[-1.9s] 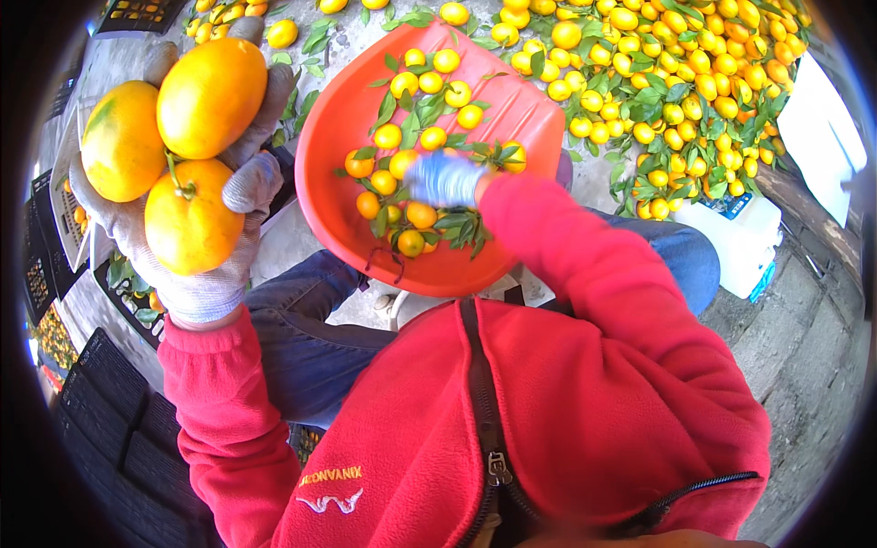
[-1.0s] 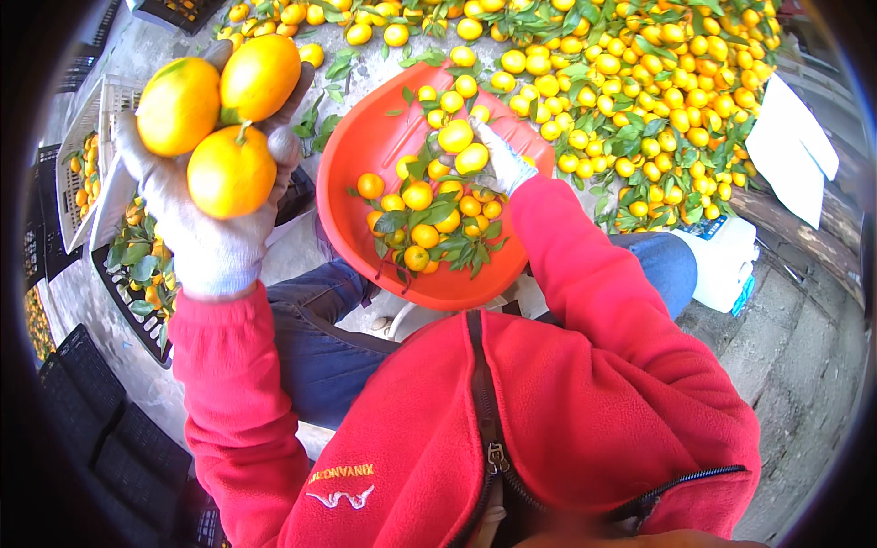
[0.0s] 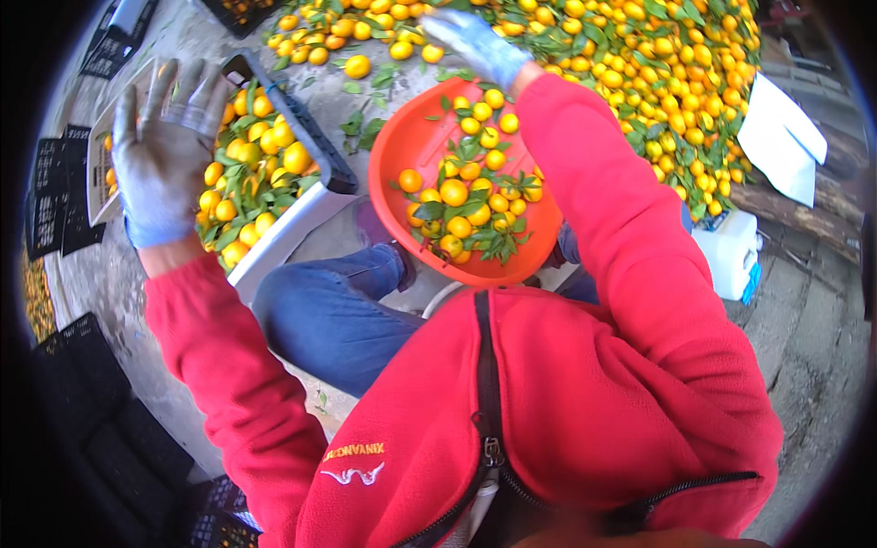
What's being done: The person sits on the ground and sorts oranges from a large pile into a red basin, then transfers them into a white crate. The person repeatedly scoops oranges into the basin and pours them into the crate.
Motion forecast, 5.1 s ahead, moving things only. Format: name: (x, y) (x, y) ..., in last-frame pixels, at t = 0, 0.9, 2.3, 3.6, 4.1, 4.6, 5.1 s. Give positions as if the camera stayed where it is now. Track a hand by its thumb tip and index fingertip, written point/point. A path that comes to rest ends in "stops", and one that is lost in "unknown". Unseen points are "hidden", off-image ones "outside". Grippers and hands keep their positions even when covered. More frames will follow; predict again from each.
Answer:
pair of oranges: hidden hidden (446, 118) (443, 108) (439, 108) (421, 124) (437, 124)
left hand: (137, 96)/(180, 69) (445, 40)/(457, 62) (435, 73)/(451, 94) (427, 61)/(438, 92) (423, 58)/(436, 89) (412, 74)/(431, 97) (411, 64)/(437, 107)
right hand: (435, 36)/(424, 24) (517, 165)/(505, 167) (491, 64)/(481, 56) (473, 127)/(466, 123) (552, 115)/(551, 113) (442, 121)/(437, 94) (538, 130)/(535, 123)

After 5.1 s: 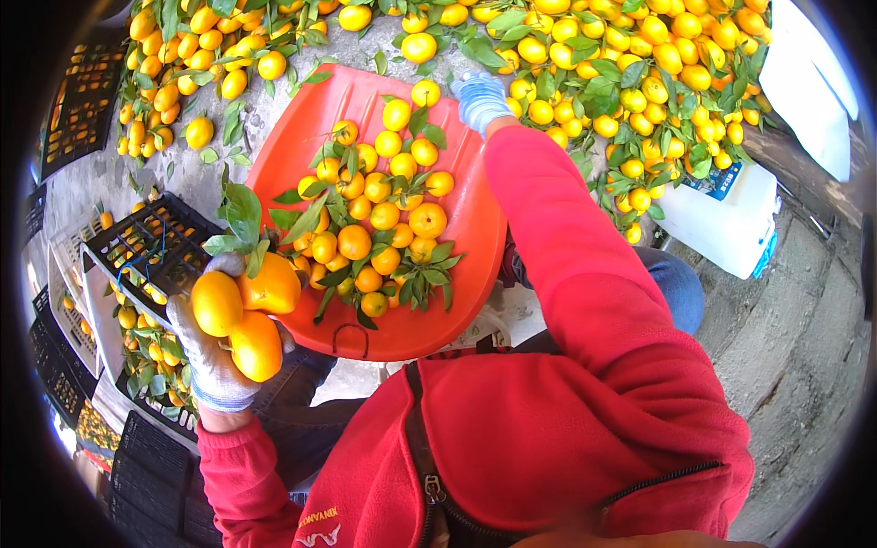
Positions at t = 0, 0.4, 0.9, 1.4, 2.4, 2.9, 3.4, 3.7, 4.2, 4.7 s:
pair of oranges: (237, 325) (219, 333) (215, 339) (205, 327) (169, 394) (80, 417) hidden hidden hidden hidden
orange with leaves: (270, 284) (251, 284) (250, 287) (232, 278) (166, 384) (77, 404) hidden hidden hidden hidden
yellowish orange: hidden hidden hidden (469, 104) (435, 191) (73, 366) hidden hidden hidden hidden
large orange: (428, 221) (428, 221) (428, 221) (428, 221) (428, 221) (428, 221) (428, 221) (427, 216) (387, 228) (318, 355)
left hand: (157, 296)/(238, 261) (142, 308)/(211, 258) (128, 320)/(207, 262) (131, 308)/(196, 250) (188, 402)/(116, 354) unknown
right hand: (458, 96)/(452, 84) (500, 92)/(523, 91) (486, 86)/(504, 73) (456, 78)/(443, 75) (410, 155)/(391, 161) unknown

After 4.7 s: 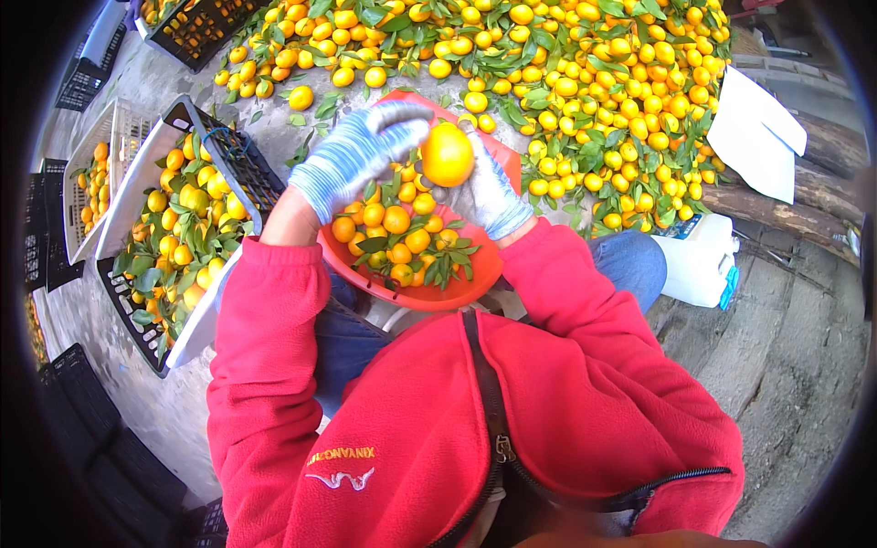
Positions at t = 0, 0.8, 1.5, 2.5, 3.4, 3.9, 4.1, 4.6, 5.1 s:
large orange: (447, 155) (400, 164) (434, 283) stops
orange with a long leaf: hidden hidden hidden (397, 141) (353, 190) (355, 187) (339, 175) (118, 152) hidden
left hand: (427, 138)/(426, 121) (390, 179)/(395, 125) (346, 215)/(346, 173) (362, 150)/(338, 145) (356, 148)/(355, 159) (360, 139)/(371, 139) (340, 123)/(357, 118) (82, 152)/(114, 133) (330, 155)/(311, 159)
right hand: (470, 123)/(424, 141) (423, 186)/(408, 119) (455, 164)/(467, 153) (407, 160)/(383, 130) (457, 114)/(476, 104) (370, 216)/(366, 203) (404, 198)/(401, 194) (499, 164)/(497, 162) (488, 279)/(489, 276)

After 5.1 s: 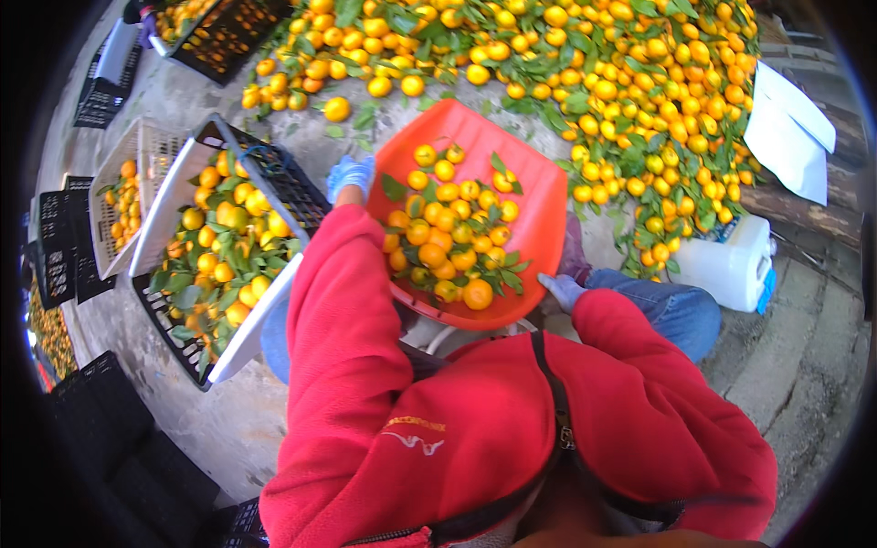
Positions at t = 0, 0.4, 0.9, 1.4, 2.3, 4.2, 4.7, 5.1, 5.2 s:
red plastic basin: (466, 215) (469, 210) (446, 162) (280, 340) (277, 349) (464, 187) (455, 186) stops
left hand: (369, 158)/(350, 163) (374, 182)/(360, 182) (156, 252)/(165, 216) (188, 499)/(174, 483) (216, 526)/(198, 496) (215, 307)/(192, 283) (214, 219)/(200, 193) (262, 204)/(239, 173) (238, 264)/(219, 239)
right hand: (535, 281)/(536, 278) (554, 256)/(558, 257) (713, 186)/(699, 152) (370, 323)/(320, 208) unknown

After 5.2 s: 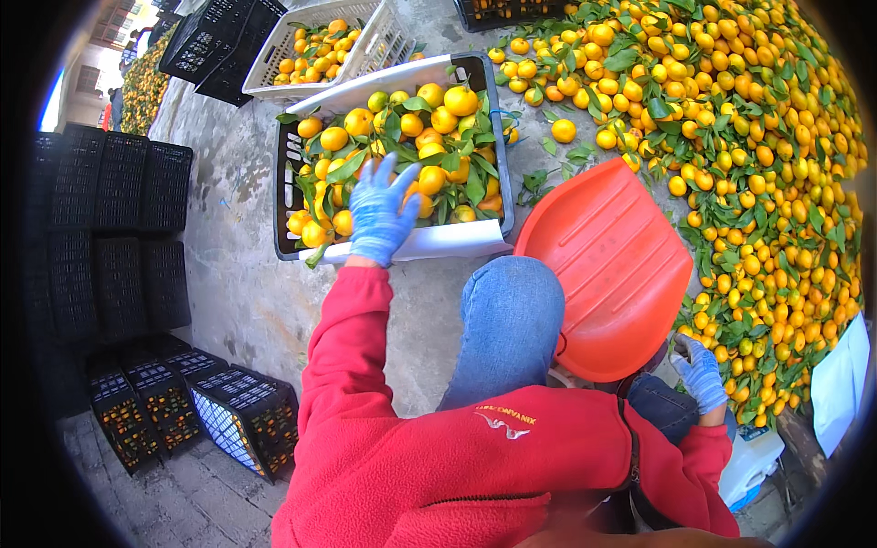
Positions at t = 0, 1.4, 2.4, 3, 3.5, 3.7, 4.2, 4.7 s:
large orange: (460, 100) (409, 88) (614, 110) (574, 102) (564, 95) (565, 96) (565, 94) (715, 150)
left hand: (415, 201)/(415, 170) (399, 90)/(389, 71) (635, 133)/(605, 83) (588, 104)/(560, 94) (576, 95)/(549, 87) (578, 96)/(549, 87) (575, 97)/(548, 83) (725, 224)/(768, 187)
right hand: (673, 359)/(677, 341) (705, 326)/(705, 310) (719, 315)/(719, 303) (719, 311)/(717, 301) stops

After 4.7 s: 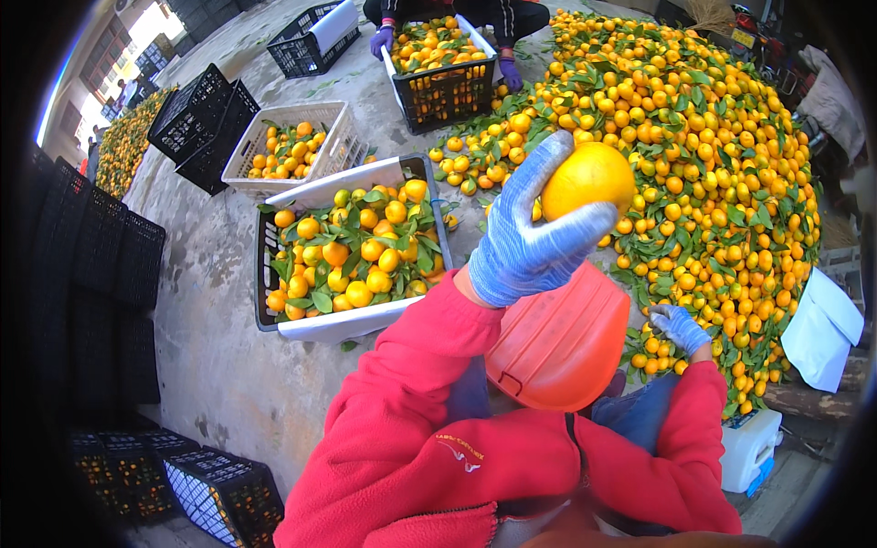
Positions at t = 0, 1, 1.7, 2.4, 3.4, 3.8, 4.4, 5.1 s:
red plastic basin: (556, 336) (556, 336) (556, 336) (556, 336) (556, 336) (556, 336) (556, 336) (521, 324)
left hand: (584, 219)/(580, 178) (352, 228)/(337, 208) (409, 215)/(410, 202) (311, 271)/(296, 248) (304, 298)/(297, 268) (309, 251)/(282, 238) (438, 208)/(431, 185) (472, 268)/(453, 244)
right hand: (653, 318)/(651, 314) (662, 325)/(660, 323) (661, 326)/(657, 323) (664, 327)/(661, 326) (661, 326)/(660, 324) (659, 325)/(658, 324) (588, 381)/(595, 361) (501, 414)/(509, 399)

